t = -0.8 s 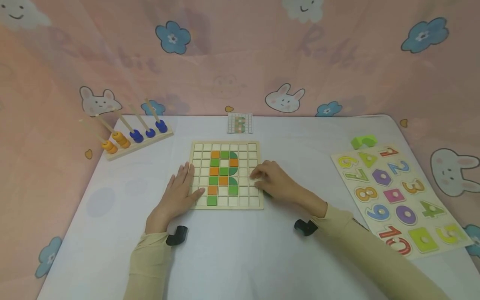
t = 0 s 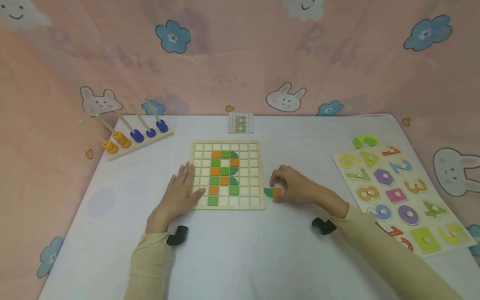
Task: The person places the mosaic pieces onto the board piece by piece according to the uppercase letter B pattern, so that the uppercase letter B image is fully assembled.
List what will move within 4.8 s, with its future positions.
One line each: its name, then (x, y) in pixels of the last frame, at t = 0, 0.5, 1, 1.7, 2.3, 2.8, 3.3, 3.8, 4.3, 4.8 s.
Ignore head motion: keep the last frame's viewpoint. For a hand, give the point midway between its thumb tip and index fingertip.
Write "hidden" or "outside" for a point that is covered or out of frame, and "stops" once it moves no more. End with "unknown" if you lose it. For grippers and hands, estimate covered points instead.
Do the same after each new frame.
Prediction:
orange square mosaic tile: (277, 193) (278, 187) (253, 183) (225, 199) stops
dark green quarter-circle mosaic tile: (269, 193) (269, 193) (269, 193) (269, 193) (269, 193) (268, 192) (268, 191) (269, 183) (249, 191) (236, 199)
right hand: (278, 194) (283, 187) (259, 185) (231, 201) (233, 201) (252, 185) (271, 190) (271, 187) (255, 191) (244, 198)

